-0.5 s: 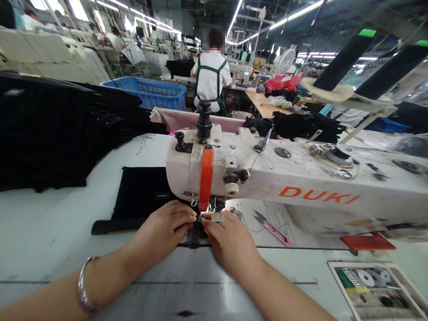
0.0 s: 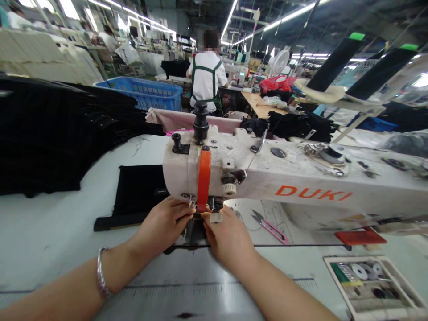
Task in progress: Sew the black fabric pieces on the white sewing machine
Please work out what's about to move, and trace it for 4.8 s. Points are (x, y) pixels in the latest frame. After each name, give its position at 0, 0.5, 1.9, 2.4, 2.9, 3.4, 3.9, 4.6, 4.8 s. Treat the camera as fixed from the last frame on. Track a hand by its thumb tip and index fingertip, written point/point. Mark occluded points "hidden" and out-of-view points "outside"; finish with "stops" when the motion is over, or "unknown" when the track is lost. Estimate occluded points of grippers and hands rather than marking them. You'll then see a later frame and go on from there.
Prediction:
black fabric piece with zipper and label: hidden hidden outside outside outside (11, 313) outside hidden hidden
right hand: (208, 223)/(199, 223) (208, 222)/(201, 221) (212, 235)/(209, 225) unknown

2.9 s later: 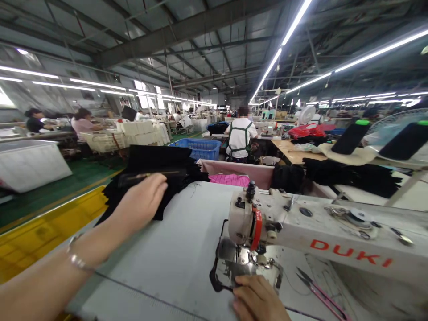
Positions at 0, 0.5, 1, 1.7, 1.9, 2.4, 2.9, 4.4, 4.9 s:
black fabric piece with zipper and label: (157, 167) (139, 296) (143, 308) outside outside outside outside (199, 276) (202, 266)
left hand: (167, 191)/(168, 194) (197, 289)/(194, 262) (181, 304)/(180, 299) (184, 315)/(187, 309) (188, 318)/(189, 315) outside/(189, 319) outside (234, 243)/(233, 241) (227, 258)/(238, 258)
right hand: (240, 298)/(233, 296) outside/(225, 309) outside outside outside outside outside (238, 283)/(233, 274) (236, 290)/(231, 275)

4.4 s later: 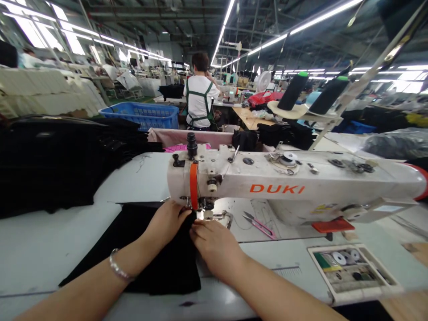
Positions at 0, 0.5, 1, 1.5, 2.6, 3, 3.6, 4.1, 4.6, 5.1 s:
black fabric piece with zipper and label: (144, 250) (143, 244) (142, 245) (141, 229) (145, 240) (144, 241) (146, 244) (145, 242) (147, 233) (148, 230)
left hand: (191, 208)/(191, 206) (184, 222)/(195, 219) (186, 219)/(194, 216) (142, 266)/(172, 242) (156, 282)/(174, 253) (167, 285)/(191, 270) (169, 282)/(186, 271) (167, 296)/(194, 287) (170, 283)/(194, 274) (176, 274)/(195, 274)
right hand: (194, 239)/(190, 234) (193, 245)/(188, 235) (194, 244)/(185, 235) (179, 305)/(189, 313) (199, 284)/(188, 280) (210, 222)/(211, 218) (196, 292)/(193, 295) (197, 295)/(196, 305) (197, 281)/(195, 286) (199, 281)/(194, 282)

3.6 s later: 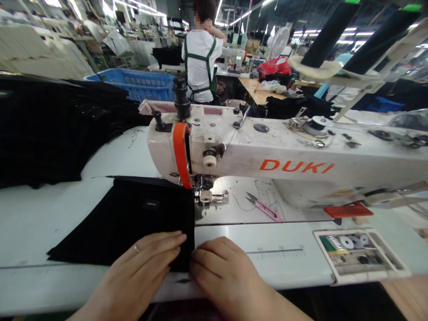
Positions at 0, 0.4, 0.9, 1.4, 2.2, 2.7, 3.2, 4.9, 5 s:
black fabric piece with zipper and label: (137, 223) (137, 221) (139, 212) (140, 209) (138, 180) (140, 166) (122, 175) (150, 255) (151, 258)
left hand: (165, 260)/(182, 249) (163, 272)/(191, 264) (167, 259)/(192, 252) (173, 252)/(192, 252) (178, 210)/(192, 211) (183, 190)/(193, 192) (173, 185)/(184, 184) unknown
right hand: (192, 271)/(189, 272) (194, 275)/(192, 282) (193, 261)/(191, 265) (196, 261)/(190, 261) (198, 228)/(193, 215) (199, 216)/(196, 208) (212, 204)/(209, 208) (199, 300)/outside (200, 314)/(183, 312)

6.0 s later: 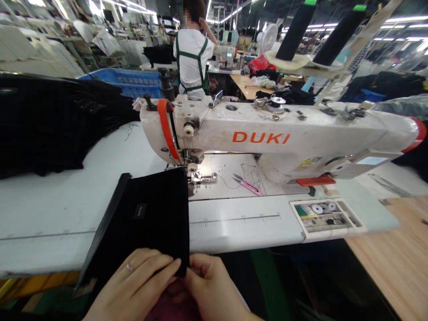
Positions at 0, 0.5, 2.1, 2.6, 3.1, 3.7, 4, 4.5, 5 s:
black fabric piece with zipper and label: (144, 223) (145, 225) hidden (149, 210) (152, 192) (146, 172) (145, 162) (143, 152) (141, 157)
left hand: (157, 280)/(178, 265) (159, 279)/(181, 274) unknown
right hand: (171, 269)/(167, 279) (166, 280)/(173, 296) unknown

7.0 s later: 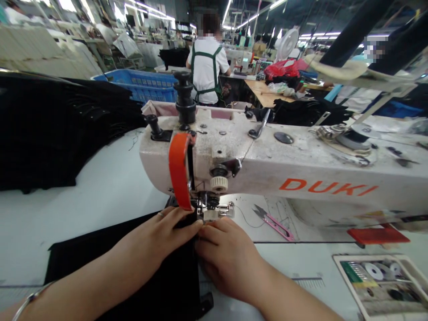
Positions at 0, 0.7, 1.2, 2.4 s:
black fabric piece with zipper and label: (130, 267) (132, 263) (122, 257) (132, 227)
left hand: (169, 237)/(204, 228) (179, 239)/(200, 233) (177, 272)/(200, 246) (181, 259)/(195, 246)
right hand: (201, 254)/(197, 256) (197, 265)/(199, 272) (208, 269)/(193, 274) (205, 252)/(194, 247)

